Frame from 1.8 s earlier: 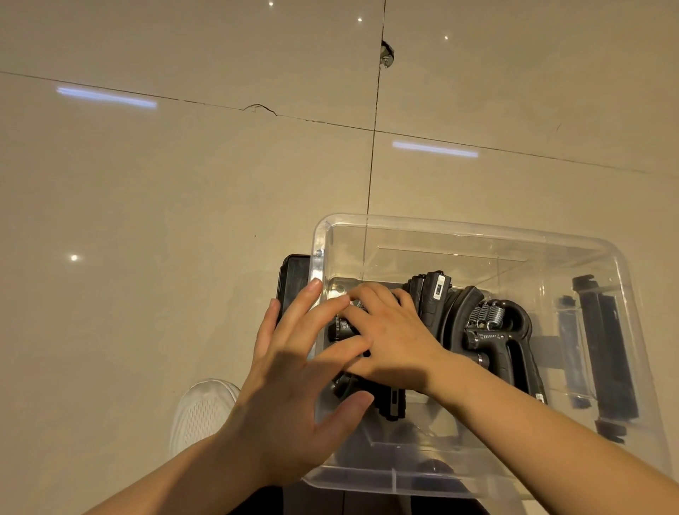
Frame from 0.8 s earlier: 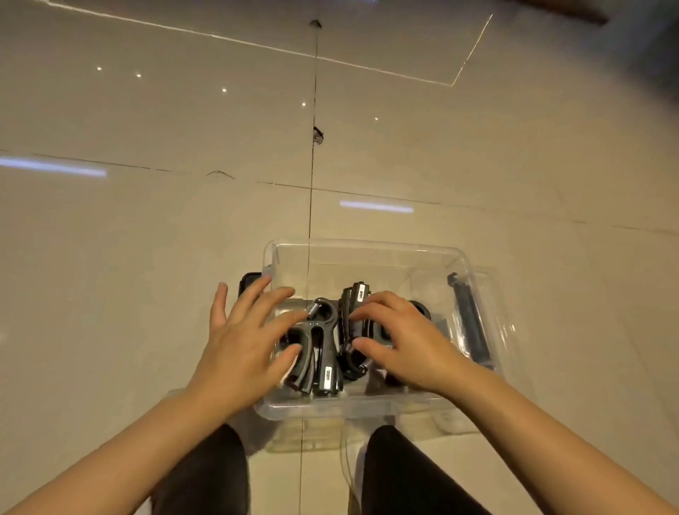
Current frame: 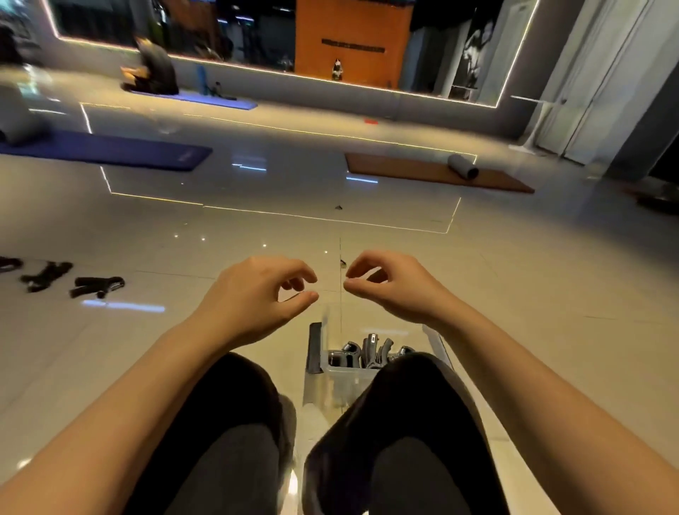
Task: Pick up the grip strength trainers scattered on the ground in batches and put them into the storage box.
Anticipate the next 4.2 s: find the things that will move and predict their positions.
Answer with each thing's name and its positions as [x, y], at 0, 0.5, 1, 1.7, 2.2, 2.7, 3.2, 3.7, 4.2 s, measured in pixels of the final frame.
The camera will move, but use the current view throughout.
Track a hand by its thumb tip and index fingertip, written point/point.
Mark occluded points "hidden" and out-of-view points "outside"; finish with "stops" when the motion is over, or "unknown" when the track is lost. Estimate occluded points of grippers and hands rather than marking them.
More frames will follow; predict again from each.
black grip trainer: [47, 276] [47, 276] [47, 276] [47, 276] [47, 276] [47, 276] [53, 276] [28, 298] [30, 268]
left hand: [327, 289]/[321, 278] [101, 288]/[103, 276] outside outside outside [20, 271]/[20, 264] [49, 287]/[53, 271] [58, 286]/[57, 275] [38, 263]/[37, 251]
right hand: [340, 280]/[342, 273] [155, 267]/[158, 257] [53, 264]/[48, 242] outside [39, 217]/[43, 212] [69, 286]/[72, 275] [71, 286]/[78, 272] [73, 286]/[83, 272] [73, 267]/[84, 250]

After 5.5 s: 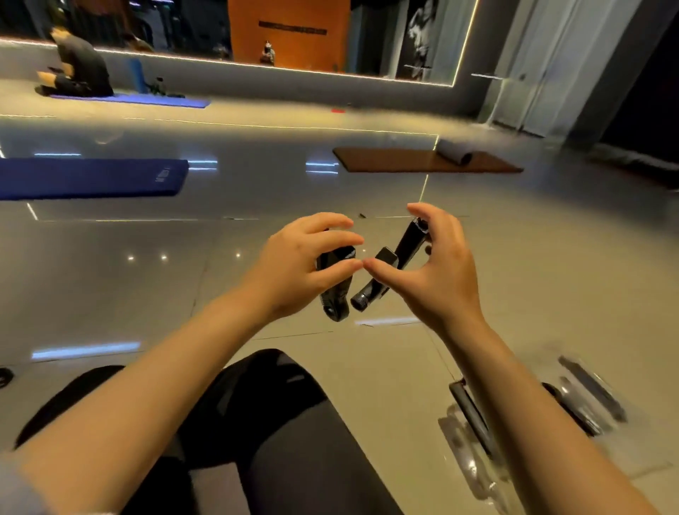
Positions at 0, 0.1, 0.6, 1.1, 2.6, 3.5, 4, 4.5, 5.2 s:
black grip trainer: [394, 263] [447, 277] [649, 371] [616, 412] [569, 398] [558, 403] [560, 404] [630, 373] [630, 373]
black grip trainer: [336, 280] [386, 288] [557, 358] [531, 331] [548, 366] [544, 374] [548, 370] [583, 349] [567, 372]
left hand: [361, 259]/[362, 242] [420, 270]/[417, 249] [611, 348]/[603, 320] [563, 339]/[551, 329] [567, 374]/[558, 364] [564, 380]/[551, 369] [565, 370]/[549, 359] [592, 339]/[569, 334] [566, 401]/[525, 357]
right hand: [365, 260]/[403, 207] [422, 269]/[466, 217] [627, 355]/outside [595, 388]/[638, 366] [577, 414]/[577, 382] [579, 421]/[571, 411] [566, 422]/[553, 407] [600, 370]/[573, 344] [558, 381]/[561, 370]

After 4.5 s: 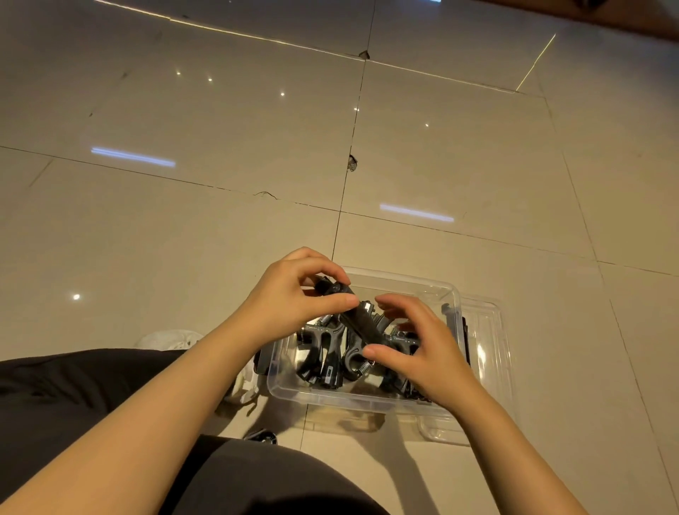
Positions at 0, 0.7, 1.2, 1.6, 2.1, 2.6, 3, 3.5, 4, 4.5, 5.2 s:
black grip trainer: [352, 311] [381, 328] [362, 333] [364, 335] [364, 334] [356, 342] hidden hidden hidden hidden hidden
left hand: [365, 301]/[354, 281] [330, 360]/[329, 290] [293, 372]/[304, 313] [290, 384]/[306, 320] [287, 383]/[303, 321] [287, 299]/[290, 268] outside outside outside outside outside
right hand: [361, 347]/[371, 297] [365, 334]/[382, 323] [355, 330]/[376, 304] [341, 358]/[343, 315] [361, 353]/[357, 312] [349, 294]/[351, 275] outside outside outside outside outside

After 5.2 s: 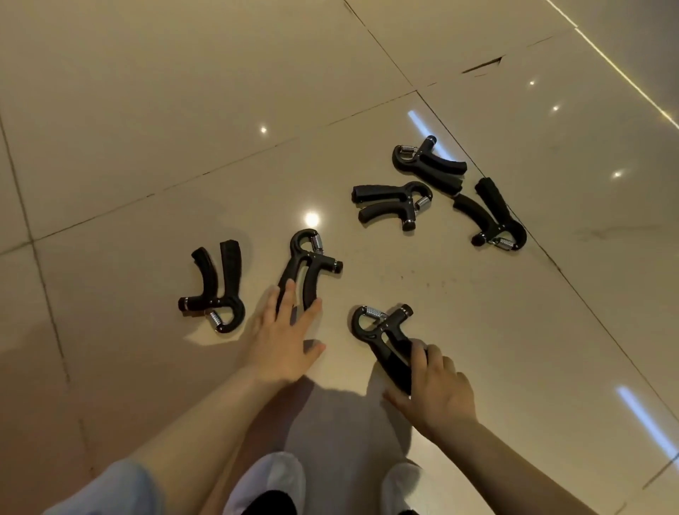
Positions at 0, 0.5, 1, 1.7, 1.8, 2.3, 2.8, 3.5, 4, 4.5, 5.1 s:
black grip trainer: [385, 340] [396, 350] [429, 349] [428, 346] [440, 352] hidden hidden hidden hidden hidden hidden
black grip trainer: [307, 269] [322, 334] [321, 331] [336, 316] [335, 322] hidden hidden hidden hidden hidden hidden
left hand: [325, 337]/[318, 290] [318, 414]/[313, 372] [327, 364]/[321, 324] [349, 336]/[361, 316] [348, 344]/[365, 324] unknown
right hand: [382, 381]/[411, 337] [403, 391]/[423, 352] [420, 366]/[451, 324] [402, 361]/[413, 331] [415, 369]/[426, 336] unknown

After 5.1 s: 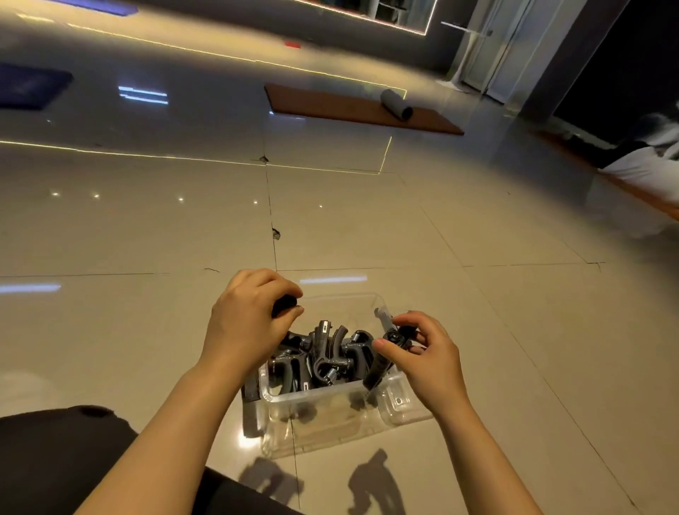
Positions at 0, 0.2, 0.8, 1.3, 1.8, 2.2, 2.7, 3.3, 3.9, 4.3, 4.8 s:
black grip trainer: [388, 355] [387, 337] [354, 329] [340, 331] [305, 346] [295, 357] [309, 359] [300, 359] hidden hidden hidden
black grip trainer: [284, 324] [283, 342] [282, 352] [308, 299] [276, 314] [250, 331] [258, 347] [260, 343] [309, 315] [322, 314] [345, 327]
left hand: [299, 311]/[297, 296] [292, 325]/[290, 310] [278, 341]/[273, 330] [302, 295]/[299, 282] [266, 309]/[260, 301] [241, 325]/[236, 317] [251, 343]/[245, 333] [254, 337]/[249, 327] [286, 318]/[284, 318] [321, 320]/[319, 311] [354, 362]/[323, 334]
right hand: [374, 342]/[389, 323] [373, 334]/[382, 316] [349, 344]/[349, 328] [338, 346]/[337, 331] [320, 369]/[308, 364] [304, 377]/[288, 386] [308, 367]/[282, 347] [304, 366]/[276, 340] [309, 312]/[316, 290] [310, 299]/[317, 292] [332, 326]/[330, 306]

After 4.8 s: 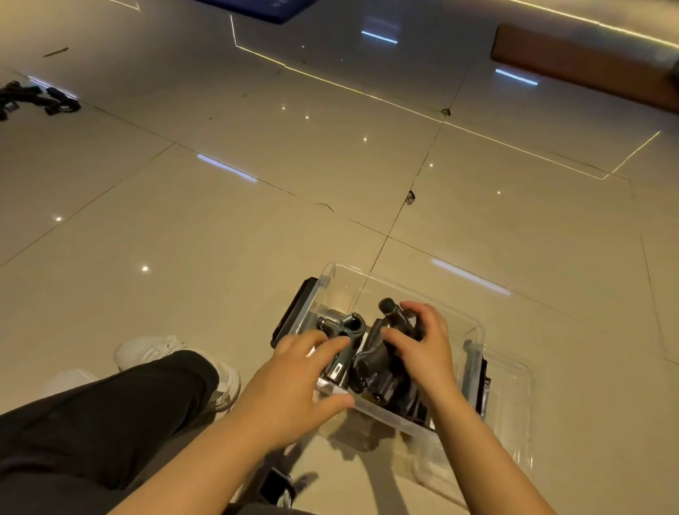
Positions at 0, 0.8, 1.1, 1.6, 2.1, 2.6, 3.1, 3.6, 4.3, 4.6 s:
black grip trainer: [390, 342] [409, 371] [408, 376] hidden hidden hidden hidden hidden hidden hidden
left hand: [362, 396]/[354, 334] [321, 385]/[322, 344] [347, 318]/[344, 304] [104, 134]/[114, 154] outside outside outside outside outside outside
right hand: [381, 331]/[393, 305] [406, 364]/[416, 344] [384, 334]/[387, 321] [203, 200]/[202, 193] outside outside outside outside outside outside

